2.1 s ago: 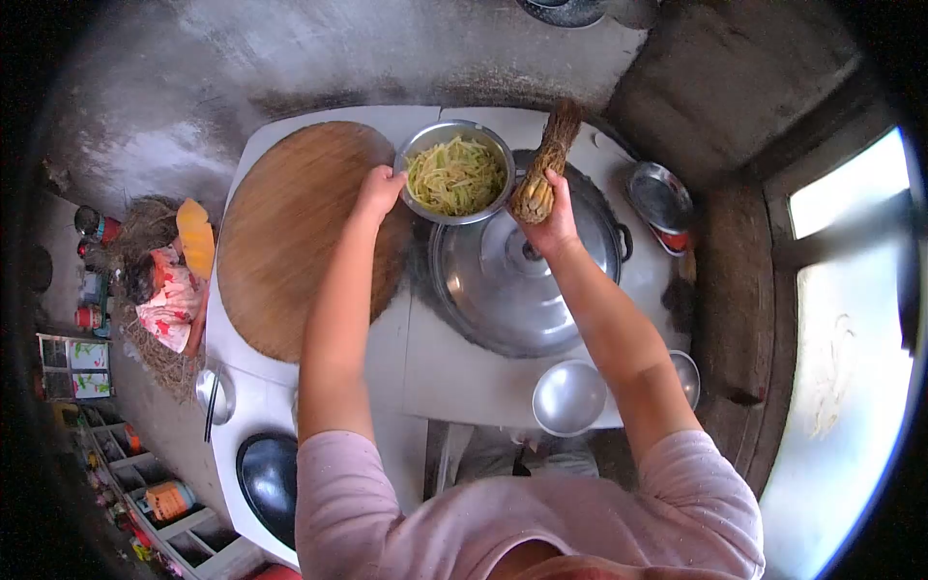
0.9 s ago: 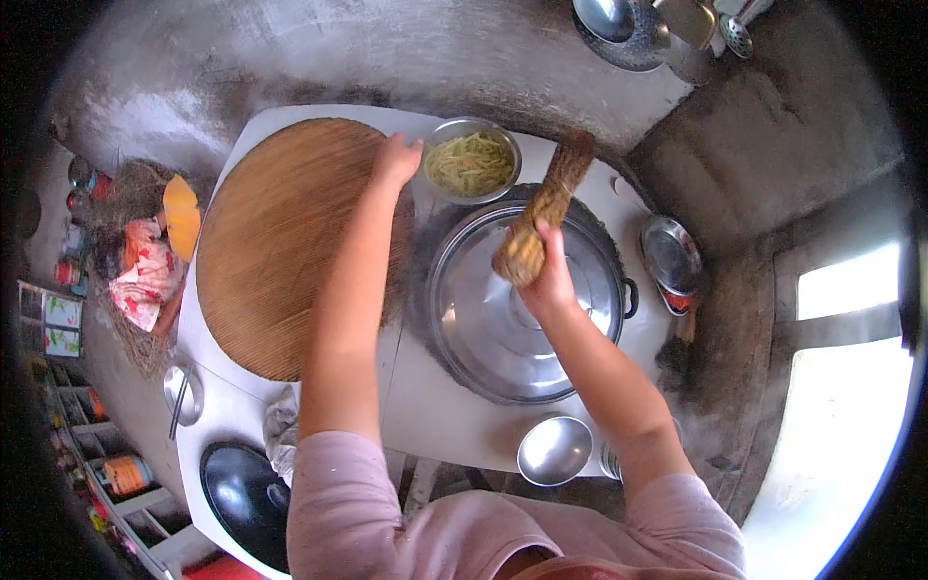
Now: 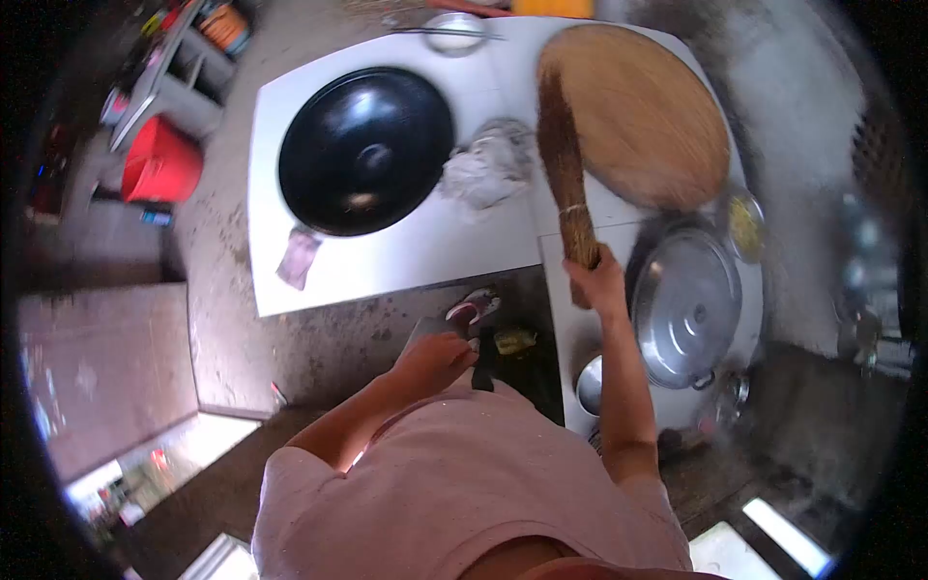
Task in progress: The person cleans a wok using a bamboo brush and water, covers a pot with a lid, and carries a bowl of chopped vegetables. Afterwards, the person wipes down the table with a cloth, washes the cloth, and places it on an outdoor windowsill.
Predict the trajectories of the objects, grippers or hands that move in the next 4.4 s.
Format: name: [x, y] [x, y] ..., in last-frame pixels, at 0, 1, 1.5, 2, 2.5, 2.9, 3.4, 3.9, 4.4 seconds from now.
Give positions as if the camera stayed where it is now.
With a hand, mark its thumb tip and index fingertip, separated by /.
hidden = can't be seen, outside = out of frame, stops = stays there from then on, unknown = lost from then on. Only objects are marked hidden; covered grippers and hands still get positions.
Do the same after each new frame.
grey-blue wiping cloth: hidden outside outside outside [111, 423] [86, 386] [75, 308] [74, 186] [103, 106]
left hand: [473, 355]/[463, 357] [210, 446]/[215, 446] outside outside [122, 409]/[131, 404] [103, 396]/[107, 383] [75, 315]/[78, 310] [75, 191]/[79, 190] [101, 108]/[104, 109]
right hand: [568, 261]/[585, 248] [233, 352]/[238, 351] [235, 428]/[241, 417] [224, 488]/[227, 482] [119, 412]/[124, 416] [94, 378]/[93, 381] [96, 289]/[95, 282] [87, 189]/[91, 185] [119, 98]/[120, 98]

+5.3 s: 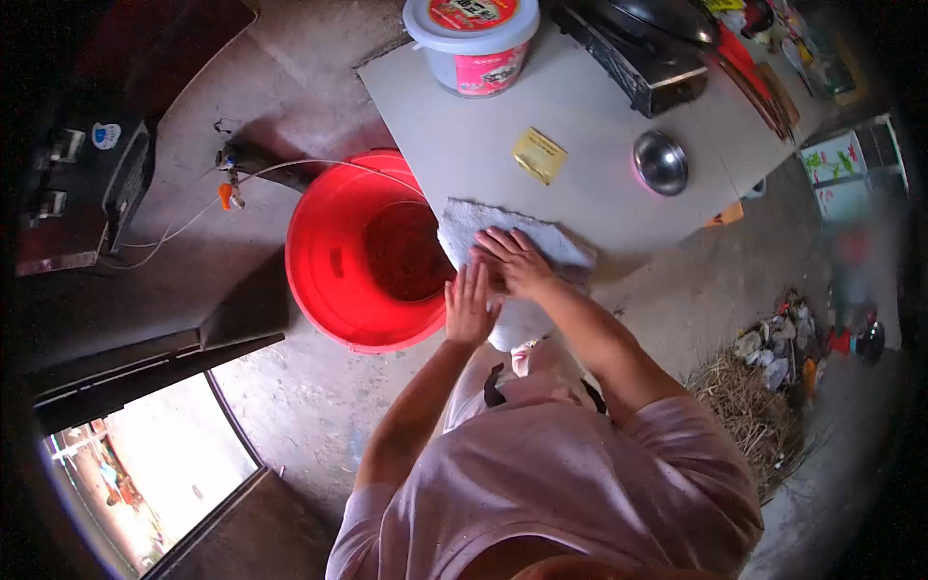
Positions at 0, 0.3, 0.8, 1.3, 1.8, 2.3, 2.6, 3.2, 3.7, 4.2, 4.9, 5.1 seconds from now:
grey-blue wiping cloth: [515, 264] [453, 142] [459, 106] [567, 203] [551, 98] [608, 163] [612, 167] [640, 158] [729, 157] [629, 96] [656, 132] [707, 177]
small yellow sachet: [539, 154] [539, 154] [539, 154] [545, 158] [475, 63] [496, 72] [499, 95] [511, 111] stops
small steel bowl with pink outside: [660, 162] [660, 162] [660, 162] [660, 162] [660, 162] [660, 162] [660, 162] [660, 156] [545, 155] [510, 172] stops
left hand: [500, 300]/[480, 264] [464, 200]/[438, 175] [446, 135]/[430, 122] [546, 131]/[527, 118] [508, 33]/[497, 27] [515, 67]/[503, 51] [523, 73]/[509, 76] [673, 139]/[658, 141] [580, 159]/[581, 170] [564, 181]/[554, 192] [639, 216]/[630, 219] [627, 242]/[622, 246]
right hand: [491, 279]/[476, 249] [431, 156]/[425, 131] [425, 113]/[429, 90] [537, 224]/[526, 191] [522, 94]/[518, 74] [602, 170]/[611, 148] [602, 174]/[613, 151] [615, 180]/[607, 148] [733, 153]/[742, 141] [600, 100]/[596, 76] [651, 122]/[645, 103] [713, 158]/[719, 147]

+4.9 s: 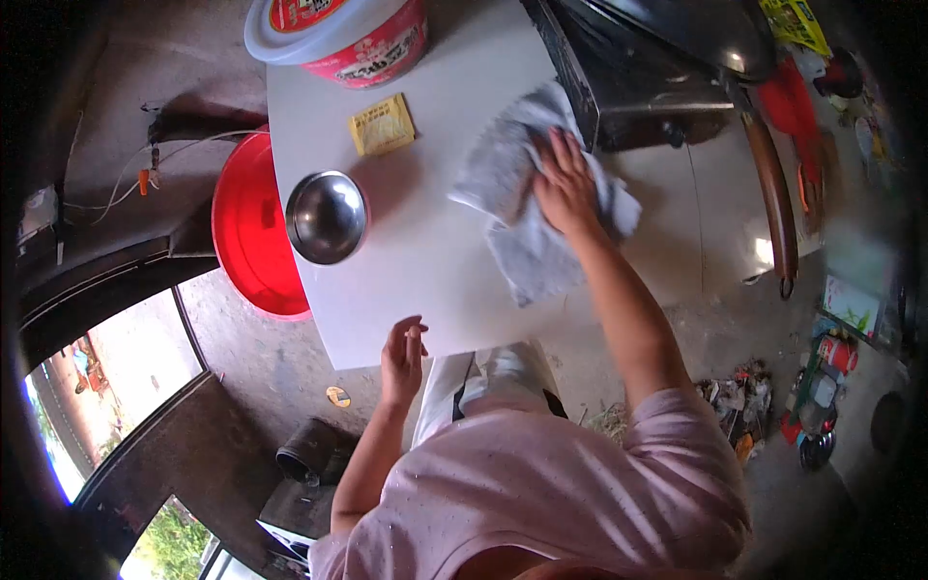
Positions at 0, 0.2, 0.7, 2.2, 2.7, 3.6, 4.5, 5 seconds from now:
grey-blue wiping cloth: [539, 193] [628, 265] [367, 339] [777, 184] [781, 153] [770, 246] [805, 151] [810, 128]
red plastic water scoop: [790, 104] [790, 104] [790, 104] [790, 104] [814, 108] [597, 286] [454, 252] [454, 252]
left hand: [415, 328]/[419, 319] [386, 355]/[395, 348] [335, 429]/[344, 421] [830, 222]/[827, 206] [847, 171]/[842, 173] [656, 425]/[649, 400] [823, 73]/[816, 63] [771, 13]/[765, 12]
right hand: [542, 172]/[542, 140] [645, 246]/[667, 232] [347, 361]/[341, 335] [772, 189]/[781, 166] [780, 163]/[782, 140] [775, 235]/[790, 225] [801, 142]/[805, 123] [806, 123]/[807, 104]

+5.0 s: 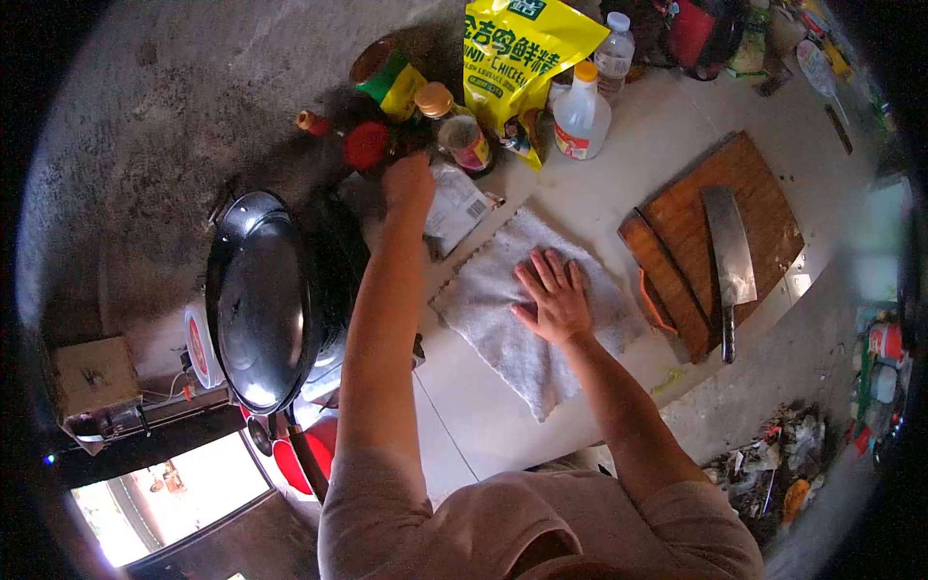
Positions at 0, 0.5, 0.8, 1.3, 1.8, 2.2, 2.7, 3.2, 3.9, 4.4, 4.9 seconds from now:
grey-blue wiping cloth: [531, 309] [526, 303] [520, 293] [509, 296] [429, 278] [515, 254] [537, 300] [476, 335] [593, 450] [673, 574] [850, 431]
clear-white plastic packet: [447, 206] [401, 154] [434, 67] hidden hidden hidden hidden hidden hidden hidden hidden
left hand: [422, 168]/[422, 169] [365, 120]/[363, 109] [404, 63]/[401, 54] [540, 374]/[537, 370] [445, 483]/[450, 483] [435, 474]/[441, 473] [457, 483]/[462, 483] [461, 502]/[467, 501] [501, 557]/[507, 554] outside [779, 482]/[776, 476]
right hand: [519, 307]/[526, 266] [512, 298]/[521, 258] [510, 291]/[518, 252] [513, 296]/[504, 274] [390, 279]/[378, 257] [495, 234]/[505, 206] [516, 280]/[534, 253] [447, 321]/[452, 295] [571, 423]/[578, 406] [707, 573]/[704, 551] [861, 435]/[854, 420]

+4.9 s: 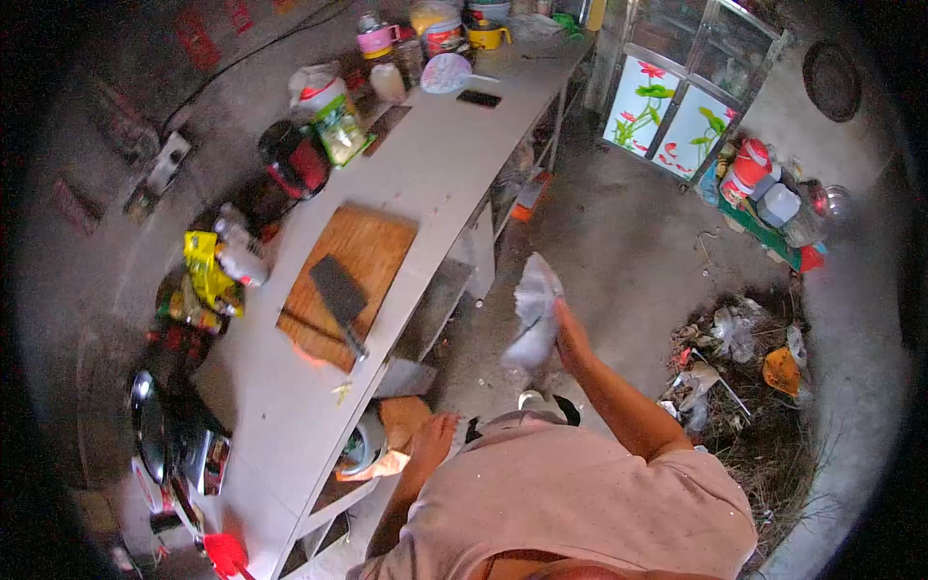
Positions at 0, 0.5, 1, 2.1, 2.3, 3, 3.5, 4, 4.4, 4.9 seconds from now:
grey-blue wiping cloth: [534, 312] [527, 145] [495, 96] [545, 45] [524, 52] [499, 46] [537, 40] [494, 76] [488, 52] [508, 59]
round plastic hand fan: [445, 72] [445, 72] [445, 72] [433, 30] [481, 51] [541, 68] [542, 95] [599, 65] [580, 67] [547, 63]
black smartphone: [478, 99] [478, 99] [478, 99] [478, 99] [478, 99] [478, 99] [490, 98] [558, 115] [539, 106] [494, 91]
left hand: [452, 423]/[454, 419] [440, 237]/[444, 246] [476, 95]/[476, 99] [502, 12]/[502, 9] [497, 11]/[495, 8] [509, 44]/[502, 46] [513, 58]/[492, 62] [551, 62]/[545, 77] [535, 48]/[528, 64] [509, 41]/[494, 49]
right hand: [561, 299]/[541, 298] [538, 126]/[533, 130] [492, 107]/[481, 99] [539, 49]/[537, 42] [517, 57]/[512, 49] [497, 51]/[488, 48] [540, 45]/[529, 42] [485, 78]/[475, 75] [488, 43]/[488, 51] [506, 66]/[495, 58]

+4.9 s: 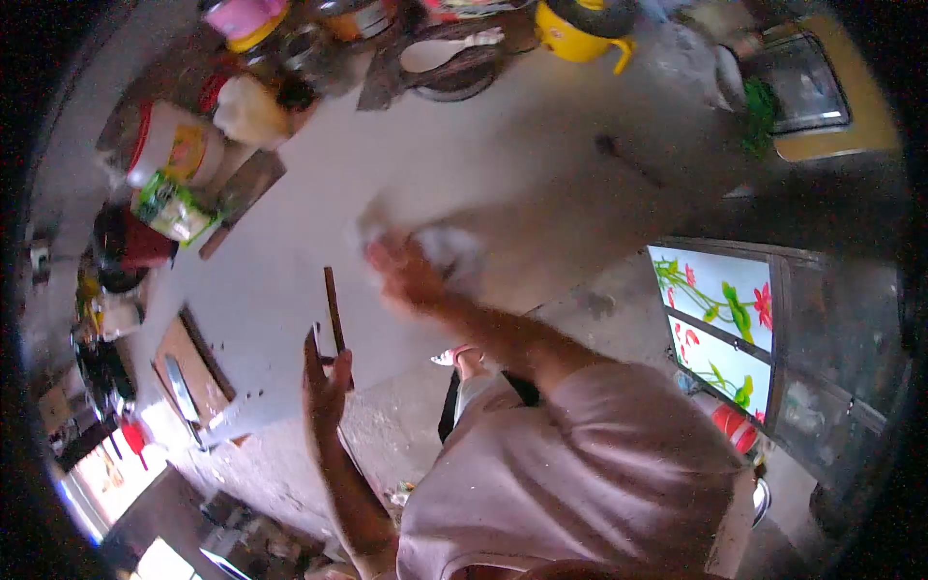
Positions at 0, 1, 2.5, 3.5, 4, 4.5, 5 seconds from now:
grey-blue wiping cloth: [420, 254] [628, 202] [320, 367] [264, 407] [255, 435] [248, 442] [258, 474]
round plastic hand fan: [360, 467] [361, 293] [453, 218] stops
black smartphone: [336, 322] [412, 195] [432, 248] stops
left hand: [346, 353]/[316, 328] [465, 203]/[439, 181] [348, 478]/[341, 471] [280, 439]/[289, 436] [264, 430]/[273, 430] [270, 438]/[277, 436] [278, 457]/[281, 456]
right hand: [392, 282]/[375, 256] [615, 230]/[610, 200] [307, 366]/[294, 345] [262, 404]/[248, 399] [251, 433]/[244, 431] [244, 434]/[234, 432] [263, 475]/[257, 477]

